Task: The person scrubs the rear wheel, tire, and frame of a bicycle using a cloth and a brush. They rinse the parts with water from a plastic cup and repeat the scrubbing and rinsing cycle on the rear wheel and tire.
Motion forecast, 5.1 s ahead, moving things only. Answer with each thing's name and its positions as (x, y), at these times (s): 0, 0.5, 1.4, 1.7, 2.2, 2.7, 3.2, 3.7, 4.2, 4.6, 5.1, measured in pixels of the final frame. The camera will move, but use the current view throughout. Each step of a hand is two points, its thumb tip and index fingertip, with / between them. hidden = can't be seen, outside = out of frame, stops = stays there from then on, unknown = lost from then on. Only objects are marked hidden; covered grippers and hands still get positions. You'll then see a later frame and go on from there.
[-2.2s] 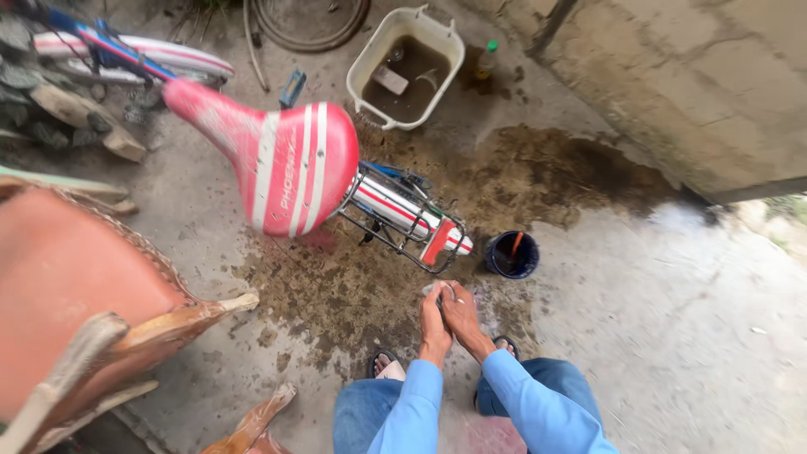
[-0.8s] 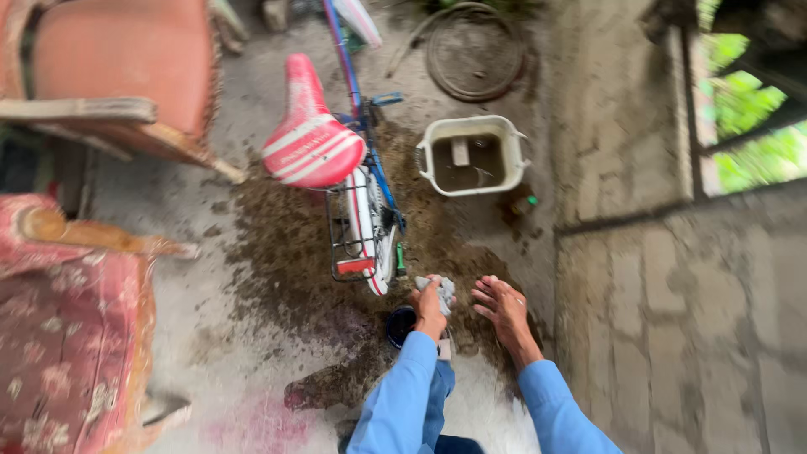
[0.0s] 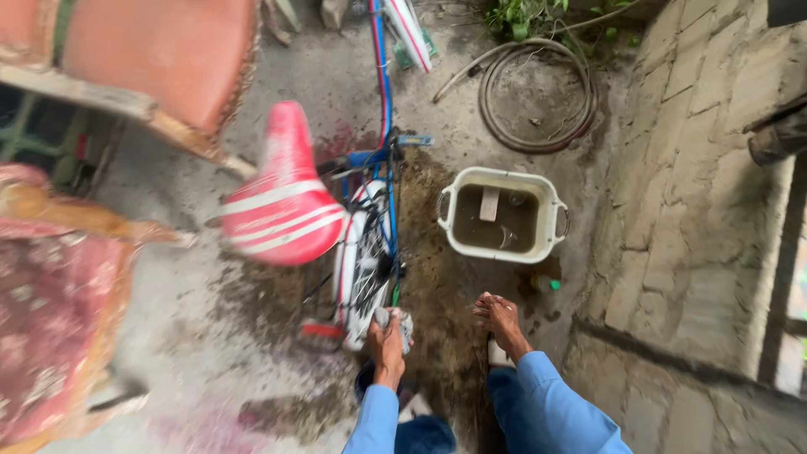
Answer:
grey cloth: (396, 324) (408, 289) (409, 284) (390, 252) (373, 248) (411, 261) (419, 265) (410, 270) (387, 241) (381, 236) (373, 230)
clear plastic cup: (508, 236) (508, 236) (493, 226) (442, 227) (449, 187) (521, 241) (513, 238) (505, 233) (432, 247) (409, 233) (404, 241)
left hand: (395, 314)/(396, 313) (417, 281)/(410, 281) (419, 280)/(405, 276) (388, 260)/(379, 248) (374, 260)/(361, 246) (416, 259)/(409, 255) (418, 261)/(418, 261) (415, 268)/(404, 265) (381, 252)/(370, 236) (367, 226)/(351, 216) (371, 232)/(369, 229)
right hand: (483, 290)/(479, 295) (490, 204)/(491, 205) (492, 213)/(494, 214) (440, 202)/(448, 207) (438, 158)/(445, 169) (511, 218)/(519, 214) (517, 237)/(497, 221) (507, 241)/(511, 219) (433, 244)/(425, 207) (403, 223)/(398, 188) (398, 221)/(395, 190)

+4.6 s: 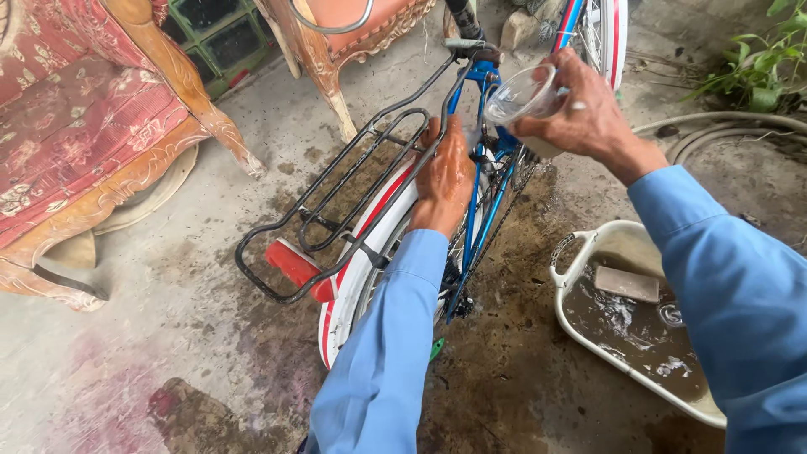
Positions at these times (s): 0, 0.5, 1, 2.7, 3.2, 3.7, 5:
grey cloth: (473, 131) (468, 102) (356, 158) hidden (264, 252) (271, 229) (319, 277)
clear plastic cup: (528, 106) (521, 72) (449, 67) (622, 292) (620, 296) (483, 190) (468, 165)
left hand: (457, 148)/(444, 121) (463, 102)/(464, 100) (342, 162)/(334, 148) unknown
right hand: (517, 133)/(540, 73) (517, 98)/(542, 37) (451, 106)/(461, 44) (622, 307)/(633, 272) (612, 314)/(624, 280) (487, 229)/(488, 153) (469, 202)/(483, 134)

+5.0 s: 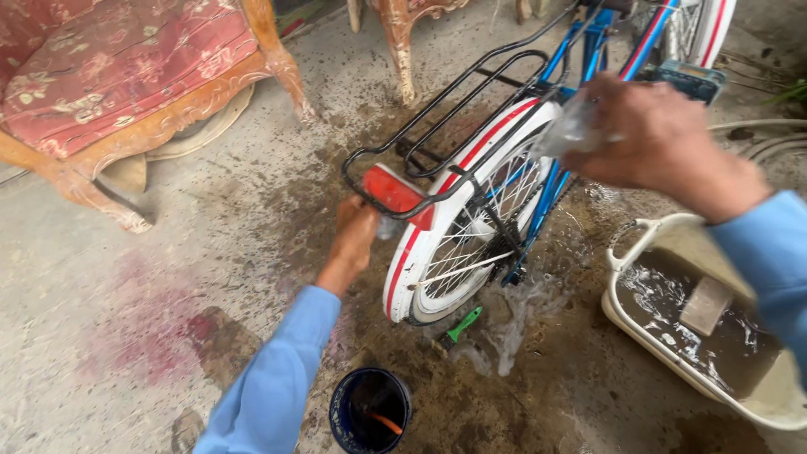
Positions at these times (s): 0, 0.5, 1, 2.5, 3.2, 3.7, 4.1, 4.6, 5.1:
grey cloth: (385, 227) (379, 228) (373, 230) (393, 263) (374, 271) (382, 292) (361, 327) (435, 361) (547, 349)
clear plastic cup: (574, 130) (629, 184) (651, 315) (614, 109) (593, 184) (462, 257) (627, 247) (651, 318) (684, 267)
left hand: (381, 198)/(388, 200) (390, 204)/(390, 208) (395, 216)/(388, 214) (420, 249)/(405, 244) (369, 232)/(368, 255) (377, 258)/(382, 264) (359, 303)/(365, 303) (441, 353)/(442, 345) (541, 323)/(544, 330)
right hand: (569, 167)/(595, 101) (630, 199)/(661, 175) (637, 328)/(656, 309) (620, 134)/(635, 79) (586, 199)/(602, 162) (469, 277)/(473, 234) (627, 275)/(637, 245) (648, 333)/(650, 311) (666, 284)/(677, 254)

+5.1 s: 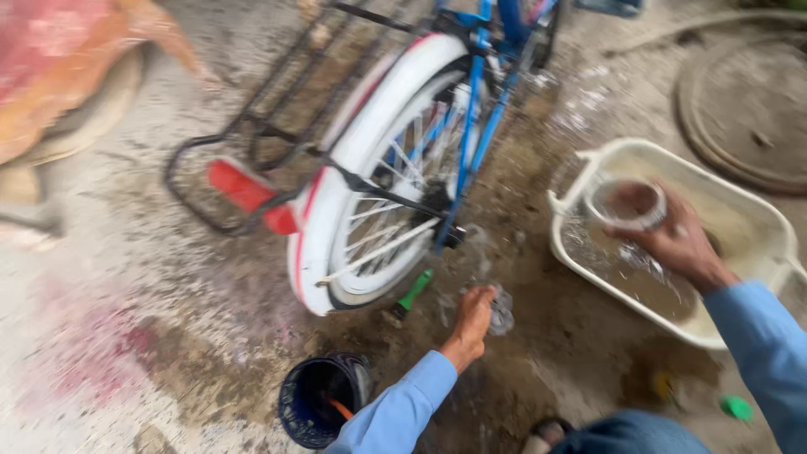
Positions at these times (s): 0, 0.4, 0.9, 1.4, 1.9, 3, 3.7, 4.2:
grey cloth: (499, 310) (556, 264) (365, 359) hidden hidden hidden hidden hidden
clear plastic cup: (628, 208) (631, 185) (608, 205) (599, 179) (471, 70) (546, 52) (613, 158) (631, 262)
left hand: (491, 285)/(496, 290) (555, 261)/(551, 248) (373, 352)/(368, 345) (382, 302)/(364, 278) (366, 187)/(373, 163) (338, 210)/(304, 188) (344, 232)/(319, 201) (348, 226)/(280, 201)
right hand: (609, 231)/(621, 193) (619, 216)/(633, 172) (588, 233)/(594, 207) (587, 205)/(600, 158) (469, 114)/(485, 50) (543, 95)/(567, 47) (605, 169)/(630, 159) (625, 279)/(633, 248)

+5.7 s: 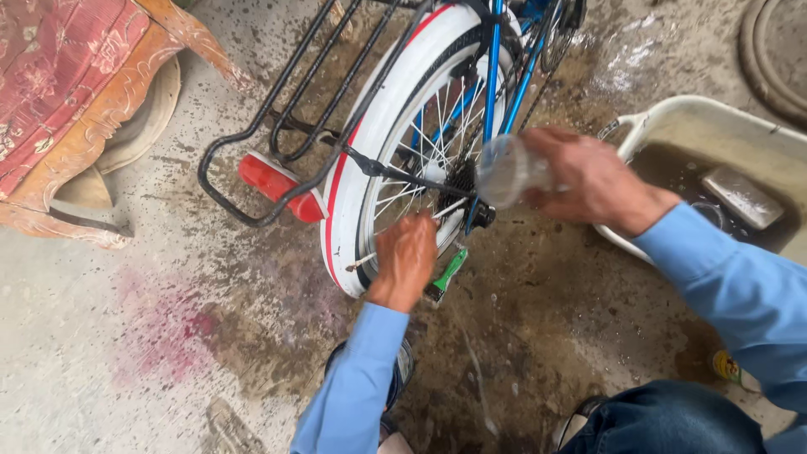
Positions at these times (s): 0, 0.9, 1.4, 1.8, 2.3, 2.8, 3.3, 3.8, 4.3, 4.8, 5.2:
grey cloth: hidden hidden hidden hidden hidden hidden (343, 366) (335, 361) (343, 349) (368, 344) (402, 329)
clear plastic cup: (511, 173) (672, 229) (623, 203) stops
left hand: (423, 230)/(424, 225) (441, 288)/(428, 255) (434, 300)/(418, 283) (353, 327)/(354, 317) (334, 336)/(337, 326) (329, 339)/(334, 337) (334, 367)/(344, 360) (318, 358)/(326, 356) (311, 343)/(322, 347) (330, 334)/(336, 338) (351, 327)/(350, 326)
right hand: (541, 195)/(523, 136) (670, 249)/(684, 224) (536, 262)/(523, 261) (433, 334)/(429, 328) (357, 379)/(345, 367) (336, 362)/(332, 343) (342, 367)/(347, 363) (333, 353)/(336, 352) (338, 328)/(341, 336) (359, 329)/(356, 325) (394, 316)/(395, 307)

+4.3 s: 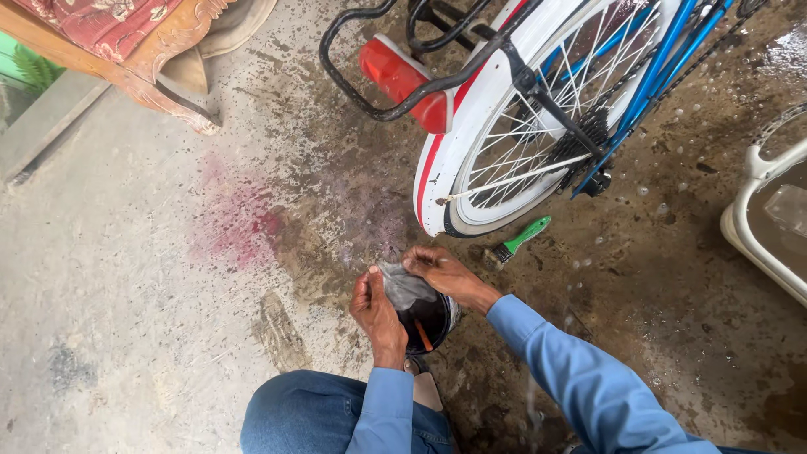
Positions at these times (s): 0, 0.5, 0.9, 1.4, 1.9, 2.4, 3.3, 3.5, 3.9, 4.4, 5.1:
grey cloth: (403, 285) (430, 287) (465, 281) (506, 232) (478, 234) (516, 247) (512, 267) (533, 234) (504, 222) (490, 230) (493, 221)
left hand: (374, 270)/(383, 277) (393, 266)/(397, 272) (416, 265)/(414, 264) (521, 121)/(460, 54) (506, 37)/(467, 66) (522, 229)/(517, 213) (496, 260)/(494, 260) (484, 249)/(450, 240) (489, 227)/(473, 212) (482, 222)/(470, 210) (480, 224)/(470, 213)
right hand: (403, 263)/(403, 271) (424, 269)/(420, 265) (460, 266)/(462, 258) (518, 218)/(522, 196) (485, 215)/(480, 203) (522, 225)/(519, 228) (524, 236)/(517, 232) (522, 229)/(521, 215) (505, 228)/(500, 211) (498, 246)/(496, 223) (497, 225)/(490, 211)

